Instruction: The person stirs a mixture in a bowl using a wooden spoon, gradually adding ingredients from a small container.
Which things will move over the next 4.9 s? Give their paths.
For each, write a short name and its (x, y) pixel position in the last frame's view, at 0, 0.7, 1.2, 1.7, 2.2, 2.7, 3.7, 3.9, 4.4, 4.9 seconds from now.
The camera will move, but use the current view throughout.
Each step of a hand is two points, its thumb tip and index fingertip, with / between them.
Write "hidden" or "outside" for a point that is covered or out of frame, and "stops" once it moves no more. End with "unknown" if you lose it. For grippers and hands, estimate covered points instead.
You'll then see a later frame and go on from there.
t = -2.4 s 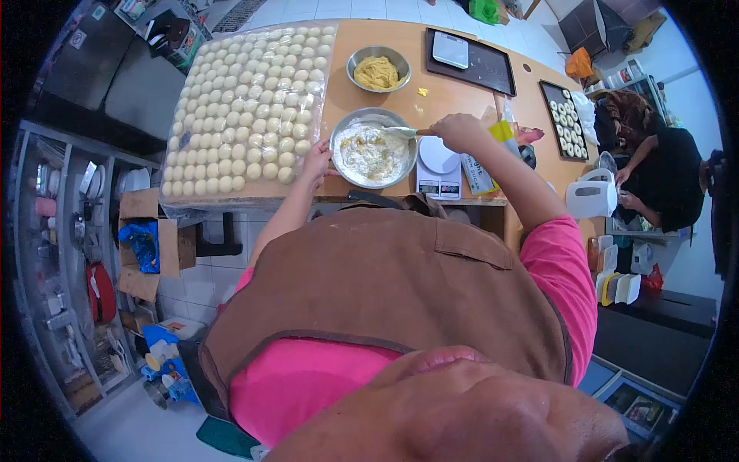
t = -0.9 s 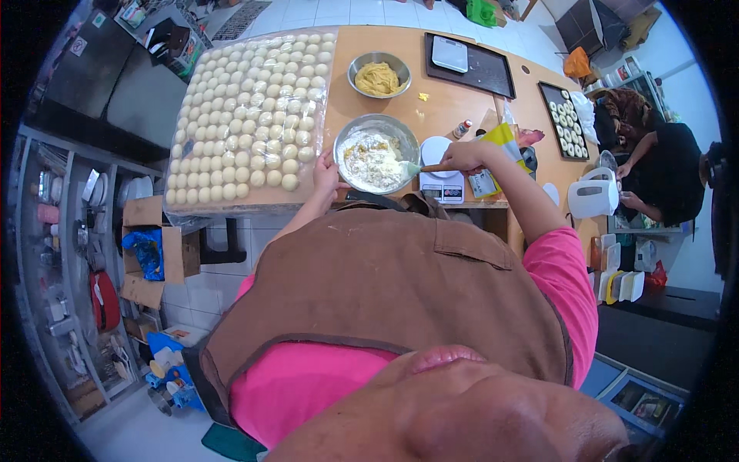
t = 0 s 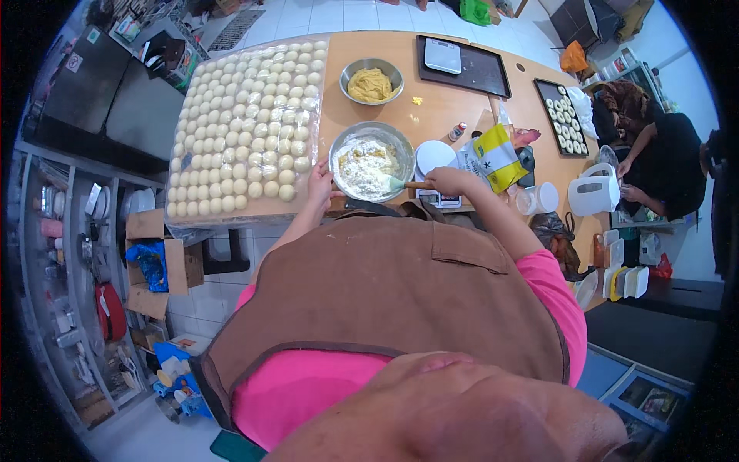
mint-green spatula with wooden handle: (413, 185) (413, 186) (413, 186) (413, 186) (412, 186) (412, 187) (407, 182) (409, 178) (406, 182) (394, 139)
right hand: (427, 183)/(430, 188) (427, 184)/(429, 187) (424, 184)/(427, 187) (424, 191)/(428, 188) (424, 193)/(426, 188) (423, 193)/(427, 191) (427, 188)/(430, 182) (428, 185)/(430, 180) (432, 187)/(428, 190) (422, 135)/(415, 132)

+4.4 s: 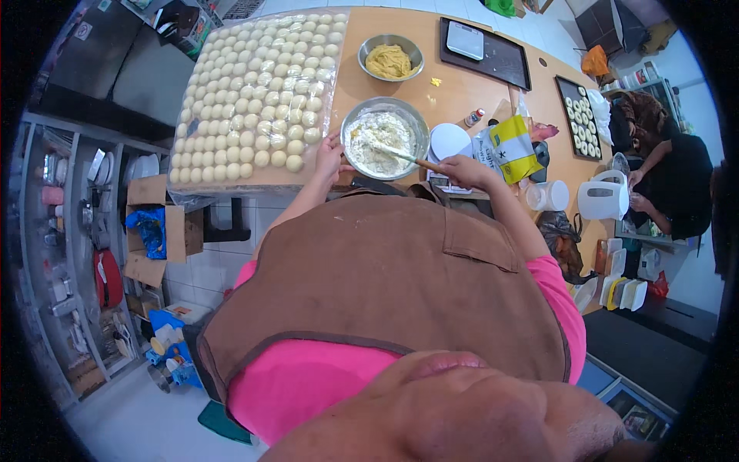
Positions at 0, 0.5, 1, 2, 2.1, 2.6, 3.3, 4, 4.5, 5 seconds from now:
mint-green spatula with wooden handle: (418, 162) (410, 116) (437, 152) (412, 167) (414, 165) (419, 154) (420, 149) (416, 108) (440, 145) (419, 166)
right hand: (444, 169)/(439, 172) (440, 116)/(432, 112) (440, 151)/(464, 147) (427, 179)/(424, 182) (430, 179)/(426, 180) (441, 168)/(423, 149) (447, 158)/(440, 146) (442, 105)/(435, 103) (461, 137)/(453, 137) (437, 167)/(434, 170)

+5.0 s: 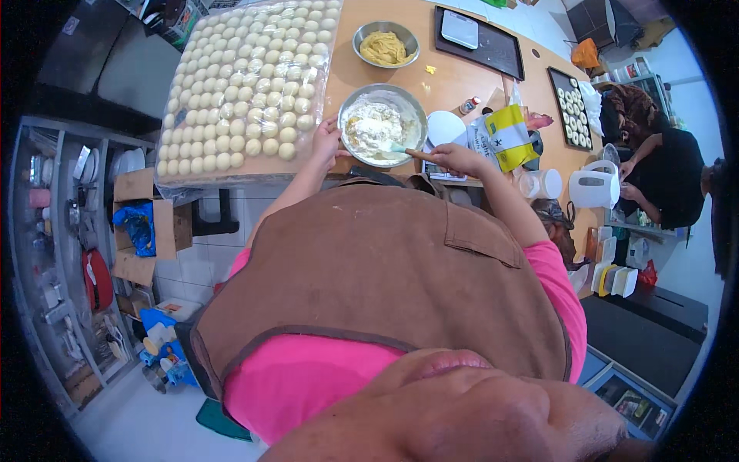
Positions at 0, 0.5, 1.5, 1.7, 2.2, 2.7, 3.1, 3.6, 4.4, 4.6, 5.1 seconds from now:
mint-green spatula with wooden handle: (416, 154) (411, 152) (406, 143) (407, 149) (419, 117) (396, 102) (420, 101) (438, 133) (406, 160) (406, 157) (413, 143)
right hand: (434, 155)/(431, 157) (430, 162)/(424, 164) (421, 156)/(406, 136) (424, 160)/(414, 150) (465, 123)/(446, 118) (424, 95)/(412, 100) (452, 96)/(447, 95) (463, 128)/(453, 127) (427, 163)/(424, 172) (427, 166)/(424, 173) (443, 162)/(427, 140)

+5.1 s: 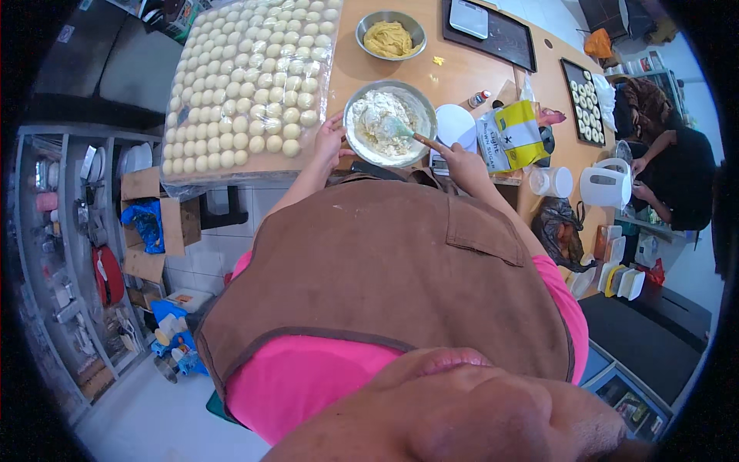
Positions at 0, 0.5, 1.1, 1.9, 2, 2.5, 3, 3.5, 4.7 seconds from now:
mint-green spatula with wooden handle: (420, 139) (413, 148) (426, 108) (447, 131) (446, 139) (420, 156) (412, 153) (422, 136) (428, 110)
right hand: (451, 159)/(434, 136) (433, 154)/(422, 144) (463, 114)/(449, 107) (464, 127)/(464, 124) (463, 137)/(462, 133) (440, 159)/(433, 160) (433, 171)/(430, 173) (454, 154)/(430, 132) (468, 112)/(451, 109)

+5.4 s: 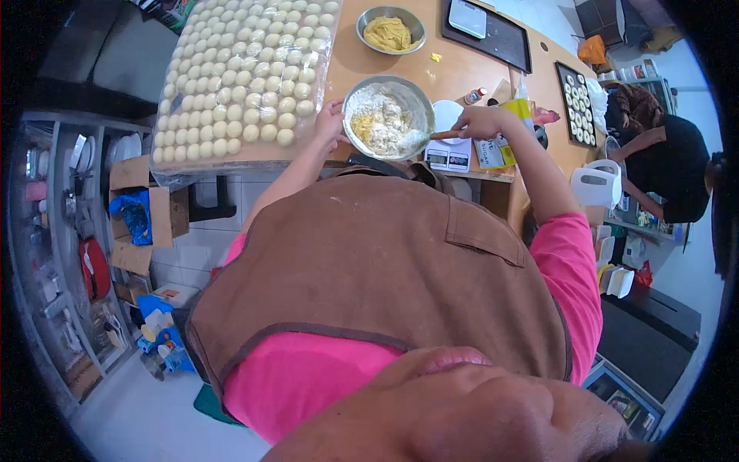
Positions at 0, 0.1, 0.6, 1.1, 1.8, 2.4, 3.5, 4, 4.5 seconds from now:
mint-green spatula with wooden handle: (438, 135) (434, 142) (407, 151) (411, 147) (420, 133) (424, 141) (442, 138) (406, 152) (418, 141)
right hand: (466, 133)/(455, 131) (463, 142)/(451, 140) (431, 163)/(425, 166) (430, 166)/(425, 157) (443, 156)/(424, 128) (450, 150)/(437, 140) (464, 138)/(455, 137) (431, 159)/(419, 159) (437, 156)/(427, 158)

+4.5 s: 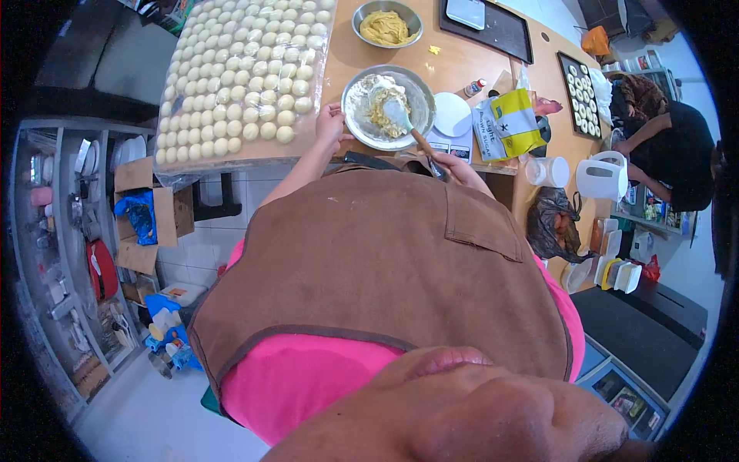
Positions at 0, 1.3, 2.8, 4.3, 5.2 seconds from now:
mint-green spatula with wooden handle: (417, 135) (416, 94) (451, 101) (407, 105) (387, 37)
left hand: (346, 109)/(342, 102) (350, 98)/(352, 86) (351, 102)/(350, 87) (349, 95)/(353, 75) (350, 91)/(350, 73)
right hand: (437, 149)/(426, 152) (425, 74)/(414, 90) (498, 109)/(479, 107) (416, 91)/(406, 107) (366, 30)/(378, 20)

